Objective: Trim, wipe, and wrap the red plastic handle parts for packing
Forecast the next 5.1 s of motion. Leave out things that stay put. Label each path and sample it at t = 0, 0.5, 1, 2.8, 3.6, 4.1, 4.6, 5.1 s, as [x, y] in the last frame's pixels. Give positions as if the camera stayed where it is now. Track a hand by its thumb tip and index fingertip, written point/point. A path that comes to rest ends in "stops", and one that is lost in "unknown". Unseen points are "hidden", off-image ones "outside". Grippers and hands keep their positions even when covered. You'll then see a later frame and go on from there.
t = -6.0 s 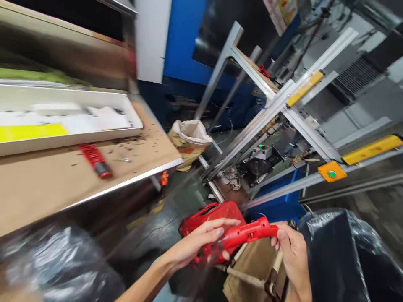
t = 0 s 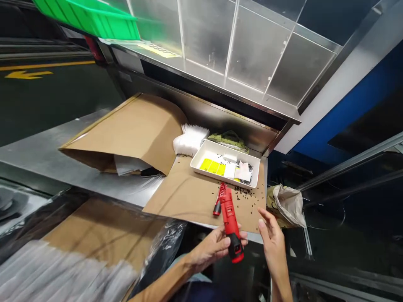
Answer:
red plastic handle part with black grip: [230, 223] [200, 174] [193, 181] [230, 174] [216, 176] stops
left hand: [231, 242]/[241, 228] [206, 180]/[213, 175] [200, 185]/[203, 179] [228, 176]/[240, 173] [222, 187]/[227, 184] [225, 182]/[232, 183] [225, 183]/[233, 186] unknown
right hand: [260, 221]/[258, 211] [247, 191]/[246, 194] [244, 195]/[243, 200] [236, 197]/[231, 195] [232, 181]/[229, 179] stops

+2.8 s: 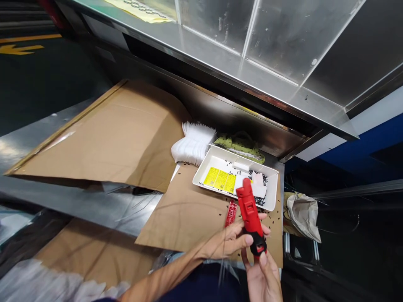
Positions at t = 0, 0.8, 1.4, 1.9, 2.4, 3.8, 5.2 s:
red plastic handle part with black grip: [251, 216] [229, 212] [233, 213] [233, 214] [233, 217] [231, 208] [233, 205]
left hand: [252, 239]/[266, 218] [238, 228]/[242, 214] [243, 228]/[249, 219] [243, 229]/[250, 221] unknown
right hand: [260, 254]/[251, 246] [254, 228]/[247, 219] [254, 229]/[247, 222] [252, 229]/[247, 221] [253, 226]/[248, 216] [251, 223]/[245, 214] [239, 231]/[240, 232]

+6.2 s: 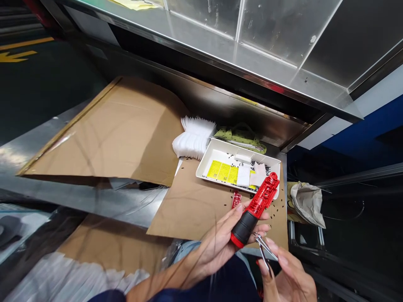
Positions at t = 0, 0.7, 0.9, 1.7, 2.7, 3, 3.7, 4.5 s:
red plastic handle part with black grip: [255, 210] [258, 212] [258, 213] [259, 215] [260, 215] [259, 214] [262, 215] [262, 217]
small metal nail clippers: [265, 251] [261, 250] [261, 251] [270, 254] [281, 261] [268, 252] [265, 251] [269, 252]
left hand: [246, 205]/[261, 208] [247, 208]/[260, 211] [250, 208]/[262, 210] [250, 206]/[267, 212] [251, 207]/[267, 213] [250, 208]/[266, 211] [251, 208]/[268, 212] [255, 209]/[274, 218]
right hand: [261, 261]/[277, 261] [258, 262]/[275, 258] [258, 261]/[275, 259] [271, 268]/[287, 262] [278, 276]/[290, 271] [267, 263]/[281, 264] [264, 263]/[282, 263] [267, 265]/[282, 267]

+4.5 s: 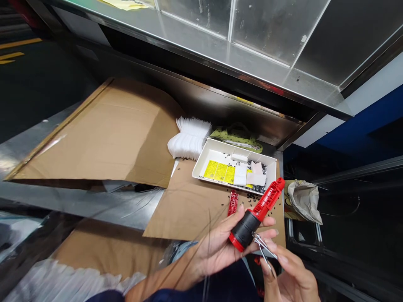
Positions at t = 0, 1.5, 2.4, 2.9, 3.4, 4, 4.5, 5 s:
red plastic handle part with black grip: [257, 215] [182, 206] [207, 189] stops
red plastic handle part with black grip: [233, 203] [232, 209] [222, 199] [227, 202] [230, 201] [232, 200] [228, 198] [225, 193]
small metal nail clippers: [264, 248] [249, 208] stops
left hand: [250, 207]/[268, 215] [193, 204]/[190, 198] [221, 200]/[225, 189] [228, 206]/[232, 197] [231, 206]/[235, 201] [234, 206]/[243, 202] [230, 203]/[237, 197] [225, 187]/[228, 183]
right hand: [261, 261]/[275, 262] [225, 220]/[232, 227] [245, 220]/[242, 218] [242, 219]/[236, 220] [248, 218]/[243, 219] [250, 215]/[243, 214] [245, 214]/[240, 212] unknown

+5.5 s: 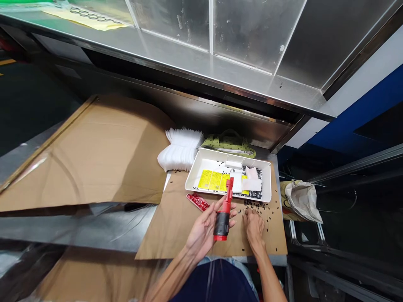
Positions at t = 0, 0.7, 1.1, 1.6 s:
red plastic handle part with black grip: [224, 210] [234, 219] [235, 222] [239, 223]
small metal nail clippers: [245, 226] [244, 253] [241, 255] [241, 257]
left hand: [217, 204]/[229, 198] [231, 215]/[240, 203] [235, 217]/[244, 203] [237, 219]/[245, 204]
right hand: [245, 214]/[245, 216] [244, 264]/[253, 261] [240, 264]/[249, 265] [242, 264]/[248, 266]

